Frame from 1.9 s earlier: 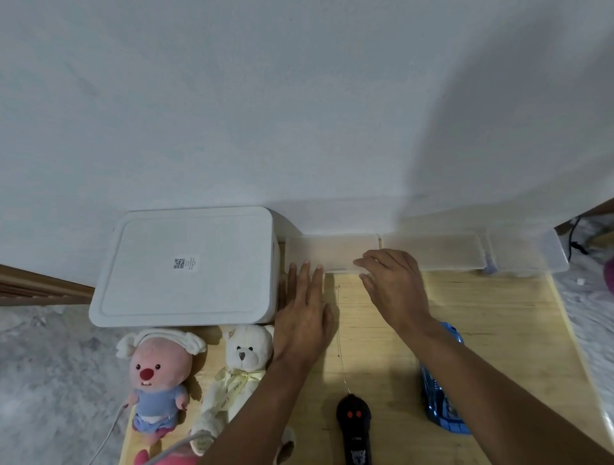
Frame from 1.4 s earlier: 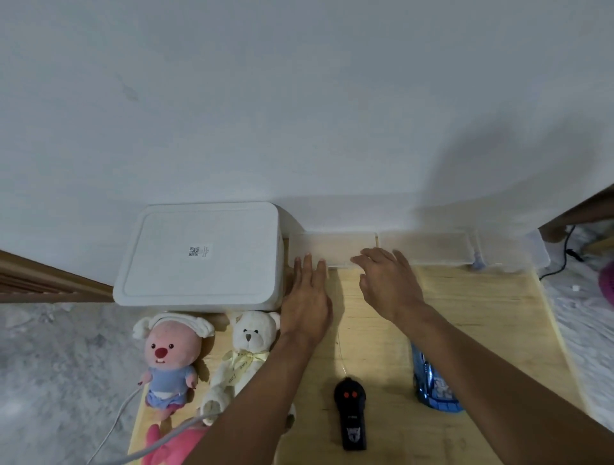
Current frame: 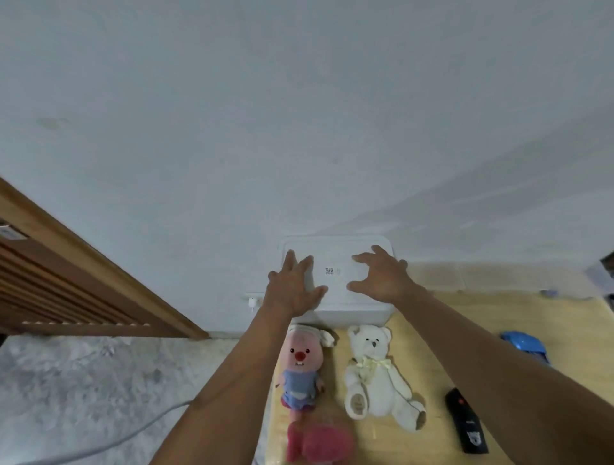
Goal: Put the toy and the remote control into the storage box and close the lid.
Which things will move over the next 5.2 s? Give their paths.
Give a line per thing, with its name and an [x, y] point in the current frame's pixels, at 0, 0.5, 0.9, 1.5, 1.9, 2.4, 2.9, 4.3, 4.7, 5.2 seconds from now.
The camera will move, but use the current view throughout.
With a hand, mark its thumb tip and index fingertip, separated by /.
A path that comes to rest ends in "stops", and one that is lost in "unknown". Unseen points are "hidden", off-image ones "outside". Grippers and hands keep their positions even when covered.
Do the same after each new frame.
white plastic lid: [335, 271] [334, 268] [358, 262] outside [603, 411] outside stops
pink plush doll in blue outfit: [301, 370] [301, 370] [301, 370] [301, 370] [301, 370] [301, 370] [312, 357] [312, 255] [314, 283] [320, 279]
white teddy bear: [376, 378] [376, 378] [376, 378] [376, 378] [376, 378] [376, 378] [376, 378] [347, 251] [343, 286] [343, 283]
left hand: [326, 286]/[308, 258] [327, 281]/[307, 257] [352, 277]/[333, 250] outside [613, 412]/outside [566, 343]/[565, 330] [328, 355]/[311, 336] [325, 254]/[300, 233] [318, 282]/[307, 264] [325, 273]/[321, 264]
right hand: [344, 286]/[353, 257] [341, 280]/[356, 249] [368, 280]/[382, 251] outside outside [576, 376]/[573, 350] [371, 379]/[367, 335] [348, 265]/[345, 230] [352, 280]/[342, 266] [353, 263]/[346, 253]

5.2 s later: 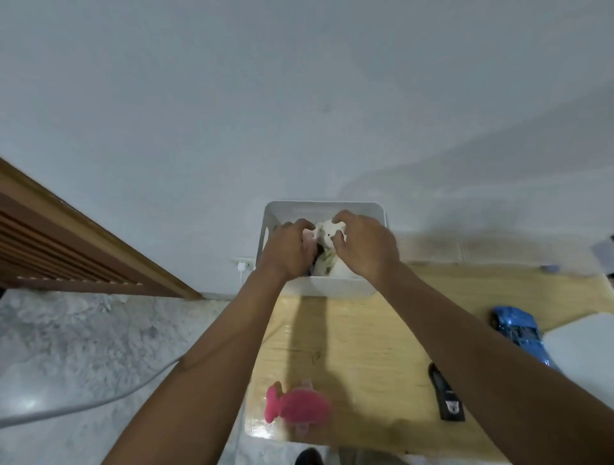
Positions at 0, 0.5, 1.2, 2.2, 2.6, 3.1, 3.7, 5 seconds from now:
white plastic lid: [587, 355] [587, 355] [587, 355] [587, 355] [587, 355] [580, 384] [598, 375] [327, 240]
white teddy bear: [333, 252] [341, 242] [341, 242] [341, 242] [341, 242] [341, 242] [341, 242] hidden
pink plush fish: [300, 406] [307, 401] [325, 244] [310, 265] [276, 256] [276, 256] [276, 256] hidden
black remote control: [446, 394] [434, 377] [404, 270] [354, 265] [355, 265] [355, 265] [355, 265] hidden
left hand: [312, 241]/[309, 230] [333, 421]/[327, 376] [339, 283]/[322, 249] [313, 238]/[317, 230] [525, 295]/[536, 290] [593, 369]/[598, 333] outside [300, 246]/[283, 217]
right hand: [342, 231]/[336, 220] [437, 388]/[436, 356] [399, 289]/[402, 256] [362, 240]/[356, 227] [583, 344]/[593, 322] outside outside [327, 256]/[344, 227]

